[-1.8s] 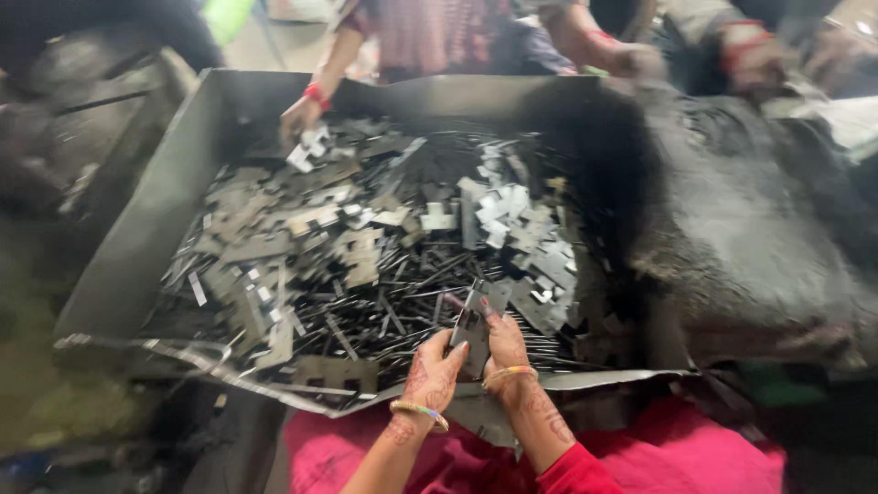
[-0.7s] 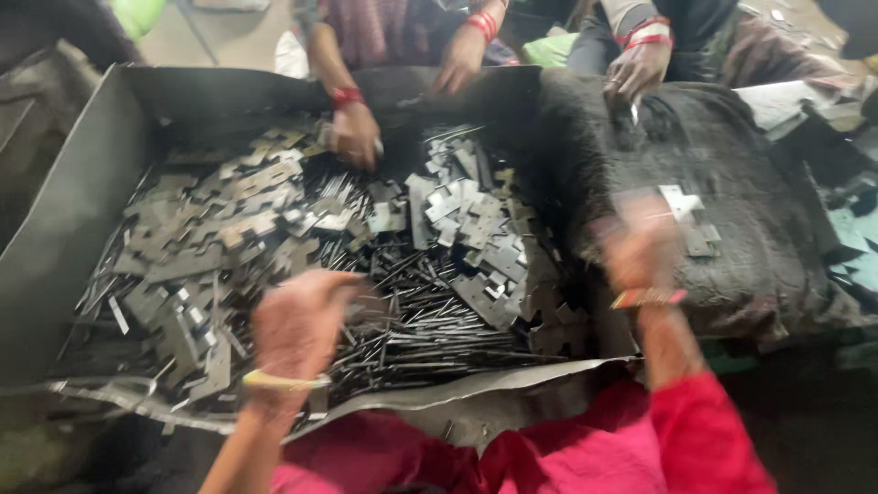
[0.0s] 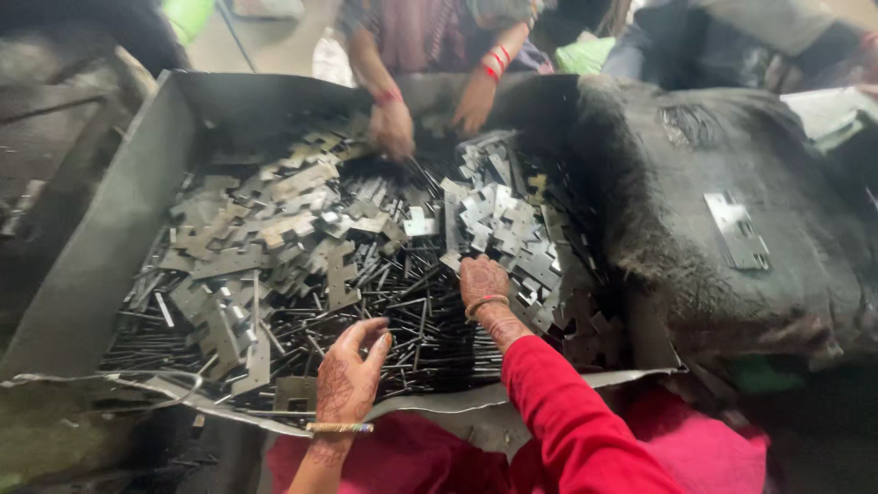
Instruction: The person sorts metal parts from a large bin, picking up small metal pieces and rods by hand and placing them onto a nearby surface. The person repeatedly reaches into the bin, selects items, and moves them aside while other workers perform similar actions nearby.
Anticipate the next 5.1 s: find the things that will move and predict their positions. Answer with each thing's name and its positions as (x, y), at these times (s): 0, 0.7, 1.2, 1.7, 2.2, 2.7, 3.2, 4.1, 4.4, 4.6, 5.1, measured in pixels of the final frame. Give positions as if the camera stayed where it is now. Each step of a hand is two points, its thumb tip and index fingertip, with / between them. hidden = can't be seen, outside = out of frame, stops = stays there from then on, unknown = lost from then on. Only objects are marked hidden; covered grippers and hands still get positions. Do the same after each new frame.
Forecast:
notched steel hinge leaf: (457, 262) (632, 294) (527, 323) (476, 316) (525, 300) (729, 231) (729, 231) hidden hidden hidden hidden
notched steel hinge leaf: hidden hidden (458, 298) (457, 331) (518, 304) (710, 233) (710, 233) hidden hidden hidden hidden
notched steel hinge leaf: hidden hidden hidden hidden hidden hidden (485, 292) (539, 332) (483, 338) (456, 334) (512, 339)
notched steel hinge leaf: hidden hidden hidden hidden hidden hidden hidden hidden (467, 352) (437, 349) (505, 343)
left hand: (391, 336)/(386, 323) (511, 294)/(501, 269) (452, 288)/(445, 278) (463, 344)/(453, 334) (395, 294)/(373, 277) (407, 290)/(407, 270) (414, 301)/(410, 296) (488, 291)/(484, 281) (457, 341)/(446, 328) (440, 358)/(420, 343) (391, 375)/(374, 348)
right hand: (469, 274)/(472, 276) (640, 268)/(619, 261) (519, 306)/(510, 300) (466, 309)/(452, 306) (537, 310)/(536, 306) (618, 255)/(628, 228) (499, 294)/(498, 290) (535, 318)/(521, 308) (499, 315)/(474, 315) (451, 323)/(443, 321) (533, 338)/(531, 326)

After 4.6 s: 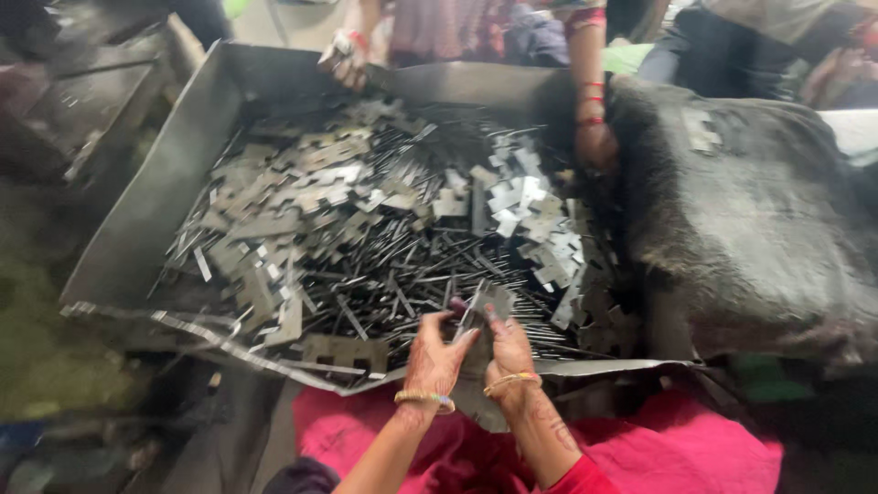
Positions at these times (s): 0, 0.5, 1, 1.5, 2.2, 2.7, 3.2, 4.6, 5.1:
notched steel hinge leaf: (494, 313) (551, 323) (795, 240) (795, 240) hidden hidden hidden hidden hidden
notched steel hinge leaf: (475, 324) (543, 327) (773, 240) (773, 240) hidden hidden hidden hidden hidden
notched steel hinge leaf: hidden hidden hidden hidden (518, 299) (551, 279) (623, 298) (478, 352) (734, 237)
notched steel hinge leaf: hidden hidden hidden hidden hidden hidden hidden (469, 361) (718, 239)
left hand: (478, 331)/(460, 315) (429, 340)/(415, 313) (388, 279)/(385, 269) (447, 326)/(433, 308) (457, 317)/(461, 313) (482, 271)/(478, 265) (517, 264)/(512, 267) (459, 346)/(455, 334) (317, 311)/(298, 306)
right hand: (489, 303)/(480, 300) (571, 326)/(570, 315) (702, 246)/(697, 244) (528, 257)/(523, 254) (509, 299)/(507, 292) (552, 281)/(551, 278) (625, 280)/(612, 274) (496, 361)/(496, 346) (732, 257)/(755, 263)

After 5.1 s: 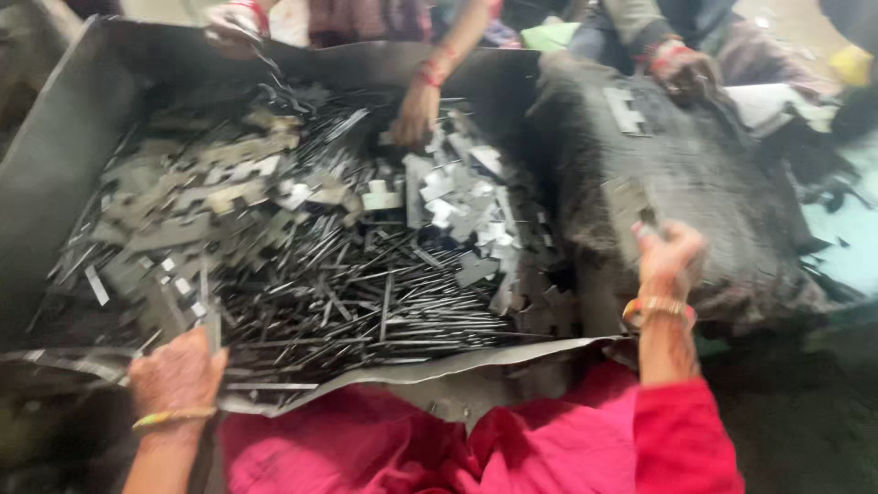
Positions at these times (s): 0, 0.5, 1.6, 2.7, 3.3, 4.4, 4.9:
notched steel hinge leaf: (634, 213) (696, 217) (696, 217) (696, 217) hidden hidden hidden
notched steel hinge leaf: (621, 215) (678, 217) (678, 217) (678, 217) hidden hidden hidden
notched steel hinge leaf: hidden hidden (432, 329) (535, 300) (482, 326) (382, 362) (532, 249)
notched steel hinge leaf: hidden hidden hidden (480, 275) hidden (371, 373) (521, 256)
left hand: (226, 349)/(202, 348) (367, 301)/(359, 317) (346, 326)/(347, 300) (465, 274)/(457, 257) (404, 303)/(399, 291) (379, 377)/(378, 360) (186, 310)/(193, 325)
right hand: (635, 231)/(656, 234) (527, 274)/(505, 273) (456, 294)/(431, 290) (544, 271)/(524, 271) (486, 297)/(475, 291) (411, 360)/(398, 327) (536, 276)/(541, 265)

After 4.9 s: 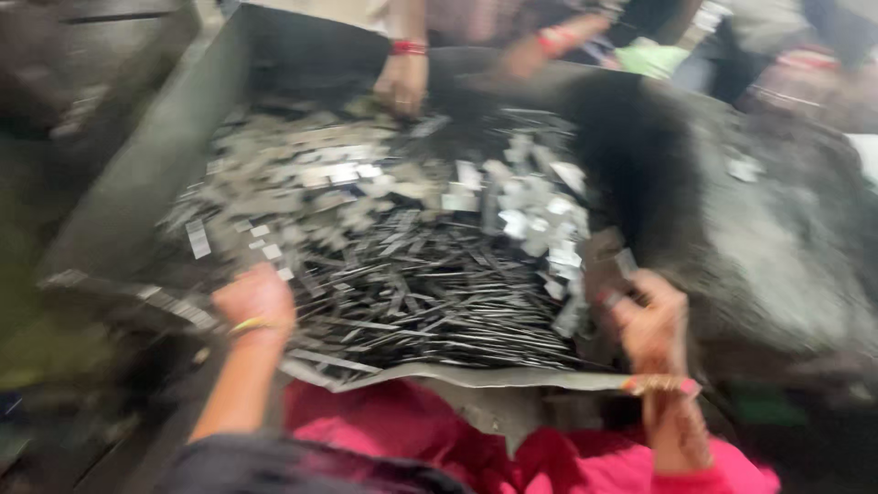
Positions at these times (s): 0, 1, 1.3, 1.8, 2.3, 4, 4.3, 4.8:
notched steel hinge leaf: (610, 272) (800, 279) (800, 279) (800, 279) hidden hidden hidden hidden
notched steel hinge leaf: (599, 276) (779, 279) (779, 279) (779, 279) hidden hidden hidden hidden
notched steel hinge leaf: hidden hidden (466, 278) (643, 308) (521, 334) (815, 286) stops
notched steel hinge leaf: hidden (458, 203) (458, 203) (462, 197) (468, 287) (794, 285) stops
left hand: (266, 270)/(268, 284) (425, 317)/(417, 294) (409, 327)/(407, 311) (457, 207)/(442, 187) (439, 303)/(431, 282) (479, 299)/(471, 271) (470, 338)/(457, 314) (466, 339)/(463, 326)
right hand: (609, 299)/(616, 289) (481, 283)/(484, 293) (470, 281)/(477, 284) (629, 293)/(615, 291) (519, 305)/(501, 302) (551, 303)/(534, 305) (523, 270)/(523, 271) (522, 282)/(531, 273)

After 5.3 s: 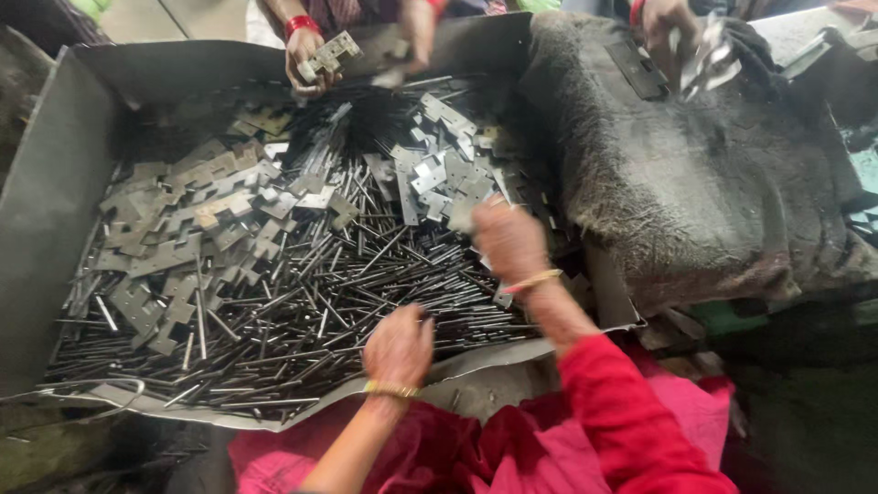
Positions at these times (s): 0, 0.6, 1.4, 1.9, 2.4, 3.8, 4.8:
notched steel hinge leaf: (469, 214) (523, 289) (455, 322) (427, 331) (682, 172) (703, 181) hidden
notched steel hinge leaf: hidden (415, 277) (434, 338) (422, 341) (663, 178) (687, 186) hidden
notched steel hinge leaf: hidden hidden hidden hidden hidden (406, 255) (496, 279)
left hand: (429, 319)/(421, 311) (430, 278)/(420, 275) (441, 292)/(422, 270) (405, 350)/(409, 327) (352, 235)/(344, 223) (353, 244)/(352, 237) (445, 220)/(443, 219)
right hand: (487, 224)/(485, 227) (522, 272)/(511, 259) (458, 295)/(435, 289) (440, 347)/(432, 318) (682, 193)/(713, 186) (427, 263)/(428, 261) (484, 265)/(471, 258)

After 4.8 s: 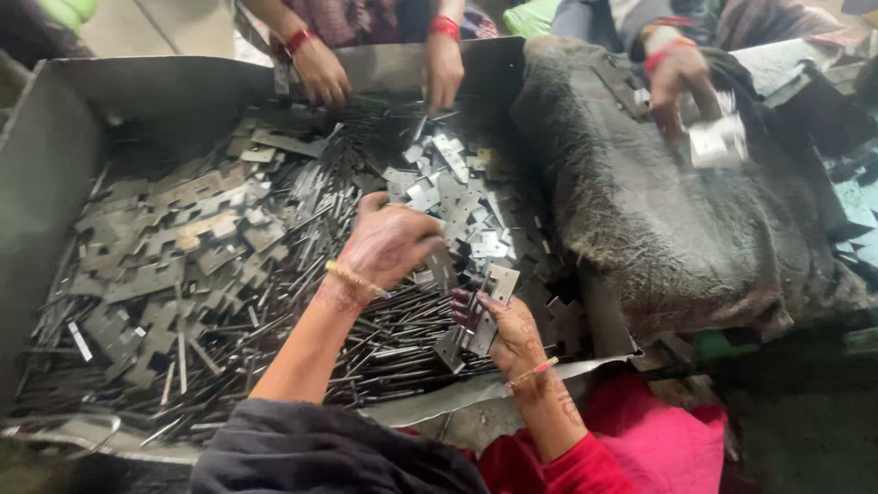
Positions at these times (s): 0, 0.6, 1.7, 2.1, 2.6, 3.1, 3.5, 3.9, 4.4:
notched steel hinge leaf: (490, 309) (465, 312) (697, 190) (697, 190) (697, 190) (697, 190) (697, 190) (697, 190) hidden
notched steel hinge leaf: (440, 266) (446, 325) (697, 194) (697, 194) (697, 194) (697, 194) (697, 194) hidden hidden
notched steel hinge leaf: hidden hidden hidden (397, 280) (438, 291) (489, 305) (413, 347) (329, 372) (410, 307)
notched steel hinge leaf: hidden hidden hidden hidden hidden hidden (381, 368) (320, 373) (403, 312)
left hand: (438, 246)/(436, 245) (442, 337)/(437, 317) (444, 345)/(450, 334) (338, 273)/(332, 266) (426, 235)/(434, 220) (427, 254)/(425, 262) (397, 337)/(391, 321) (369, 344)/(369, 326) (267, 247)/(266, 243)
right hand: (477, 289)/(464, 281) (453, 301)/(445, 283) (479, 359)/(446, 313) (427, 291)/(417, 283) (404, 305)/(407, 295) (499, 295)/(482, 300) (446, 299)/(424, 298) (420, 295)/(420, 276) (461, 312)/(459, 298)

